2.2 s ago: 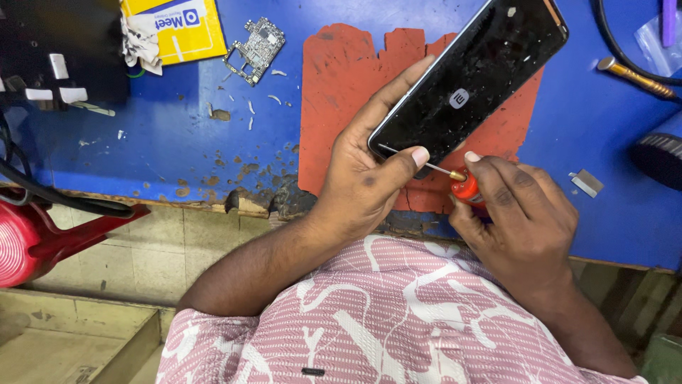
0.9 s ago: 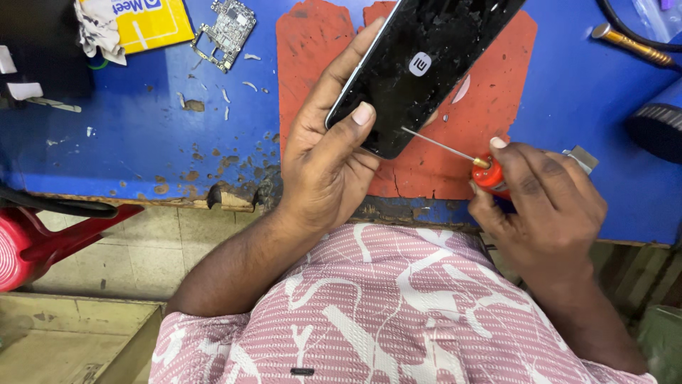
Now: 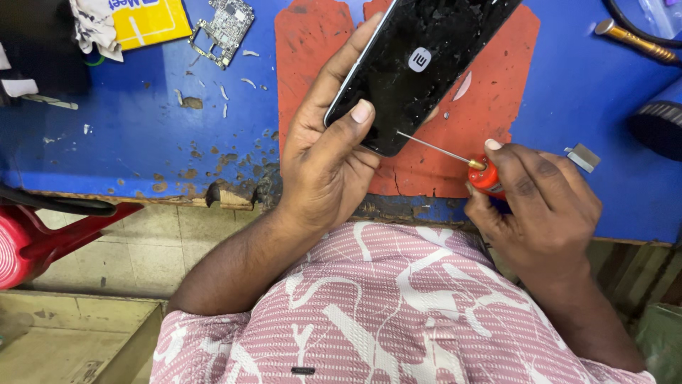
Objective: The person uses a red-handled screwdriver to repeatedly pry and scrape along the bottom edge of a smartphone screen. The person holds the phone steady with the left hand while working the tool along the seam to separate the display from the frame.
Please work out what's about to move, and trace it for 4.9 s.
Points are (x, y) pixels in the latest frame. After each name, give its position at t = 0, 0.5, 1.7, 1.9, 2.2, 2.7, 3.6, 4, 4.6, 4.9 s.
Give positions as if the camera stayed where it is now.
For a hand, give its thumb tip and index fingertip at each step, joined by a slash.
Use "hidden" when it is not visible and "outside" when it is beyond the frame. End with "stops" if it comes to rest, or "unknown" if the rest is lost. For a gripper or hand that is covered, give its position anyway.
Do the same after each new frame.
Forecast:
black smartphone: (429, 47) (434, 49) (436, 42) (435, 40) (432, 39) (430, 39) (438, 43) (440, 46) (449, 52) (452, 56)
red-handled needle-tip screwdriver: (485, 175) (485, 173) (465, 182) (468, 183) (472, 185) (472, 185) (467, 182) (463, 182) (459, 177) (460, 176)
left hand: (367, 110)/(368, 40) (370, 108)/(373, 37) (373, 106)/(374, 28) (370, 108)/(371, 34) (368, 103)/(369, 30) (364, 106)/(365, 30) (372, 104)/(378, 26) (355, 98)/(383, 28) (341, 101)/(389, 44) (340, 103)/(393, 53)
right hand: (479, 181)/(494, 144) (477, 178)/(495, 142) (459, 194)/(474, 151) (461, 191)/(478, 153) (464, 193)/(482, 154) (465, 194)/(480, 156) (460, 194)/(476, 151) (457, 193)/(472, 149) (455, 189)/(469, 145) (453, 187)/(470, 144)

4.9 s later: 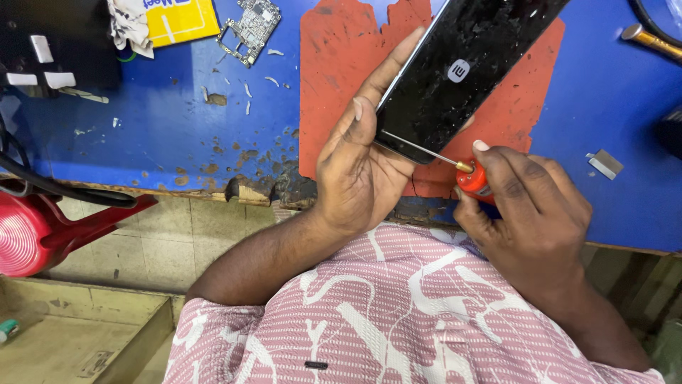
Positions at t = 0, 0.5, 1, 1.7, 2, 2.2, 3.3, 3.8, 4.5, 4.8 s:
black smartphone: (468, 58) (462, 57) (457, 60) (463, 68) (468, 71) (464, 77) (468, 83) (470, 85) (472, 88) (472, 93)
red-handled needle-tip screwdriver: (472, 177) (484, 176) (496, 171) (500, 165) (501, 165) (512, 158) (521, 160) (527, 157) (518, 161) (549, 135)
left hand: (356, 103)/(408, 55) (348, 98)/(405, 53) (346, 96)/(404, 55) (352, 100)/(408, 61) (379, 115)/(410, 63) (408, 139)/(408, 67) (415, 154)/(415, 73) (416, 153)/(416, 74) (418, 157)/(420, 77) (417, 163)/(425, 81)
right hand: (465, 189)/(484, 145) (478, 184)/(494, 144) (489, 181)/(507, 138) (493, 171)/(511, 129) (491, 174)/(514, 132) (501, 168)/(527, 130) (511, 170)/(539, 128) (512, 167)/(545, 125) (509, 171)/(537, 127) (534, 147)/(571, 100)

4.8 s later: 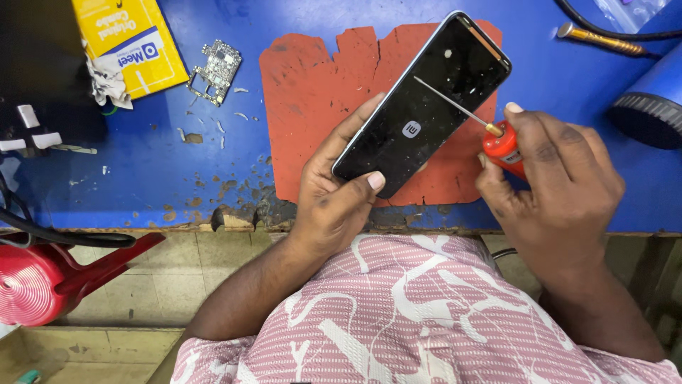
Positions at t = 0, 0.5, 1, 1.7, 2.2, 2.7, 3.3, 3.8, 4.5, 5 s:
black smartphone: (422, 111) (424, 113) (419, 113) (413, 113) (408, 111) (410, 109) (406, 110) (404, 109) (403, 102) (400, 105)
red-handled needle-tip screwdriver: (501, 142) (491, 149) (495, 151) (491, 160) (516, 152) (520, 153) (521, 153) (518, 157) (497, 170) (499, 170)
left hand: (379, 182)/(378, 103) (383, 182)/(382, 105) (377, 181)/(375, 108) (372, 177)/(369, 107) (368, 174)/(364, 100) (369, 173)/(363, 99) (365, 176)/(362, 101) (363, 175)/(360, 100) (362, 171)/(356, 97) (360, 173)/(354, 101)
right hand: (492, 154)/(513, 108) (484, 160)/(501, 116) (486, 164)/(506, 119) (486, 169)/(501, 126) (509, 163)/(529, 119) (509, 164)/(532, 120) (512, 163)/(532, 121) (507, 165)/(529, 127) (490, 178)/(508, 141) (493, 176)/(511, 139)

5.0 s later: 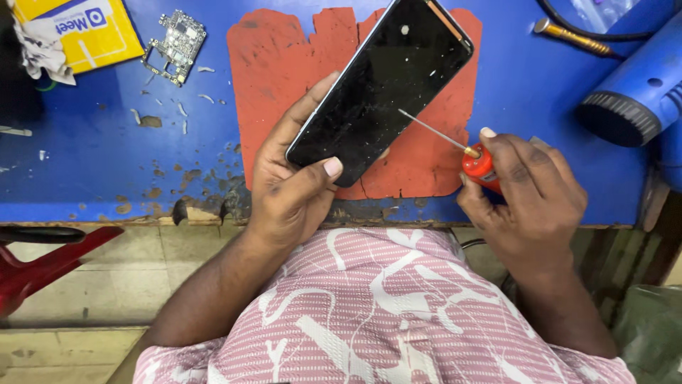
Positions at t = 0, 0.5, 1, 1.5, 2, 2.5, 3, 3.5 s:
black smartphone: (379, 94) (377, 91) (375, 90) (380, 95) (387, 95) (388, 95) (364, 104) (366, 163)
red-handled needle-tip screwdriver: (478, 164) (480, 161) (481, 166) (463, 157) (465, 160) (463, 159) (523, 126) (540, 136)
left hand: (337, 166)/(331, 88) (335, 166)/(326, 87) (332, 164)/(323, 83) (337, 167)/(328, 90) (337, 170)/(331, 94) (339, 172)/(334, 94) (327, 146)/(322, 95) (386, 142)/(361, 85)
right hand: (471, 170)/(491, 132) (469, 168)/(490, 132) (472, 172)/(490, 137) (456, 166)/(473, 125) (453, 161)/(474, 127) (452, 166)/(475, 127) (496, 139)/(540, 101) (467, 185)/(503, 125)

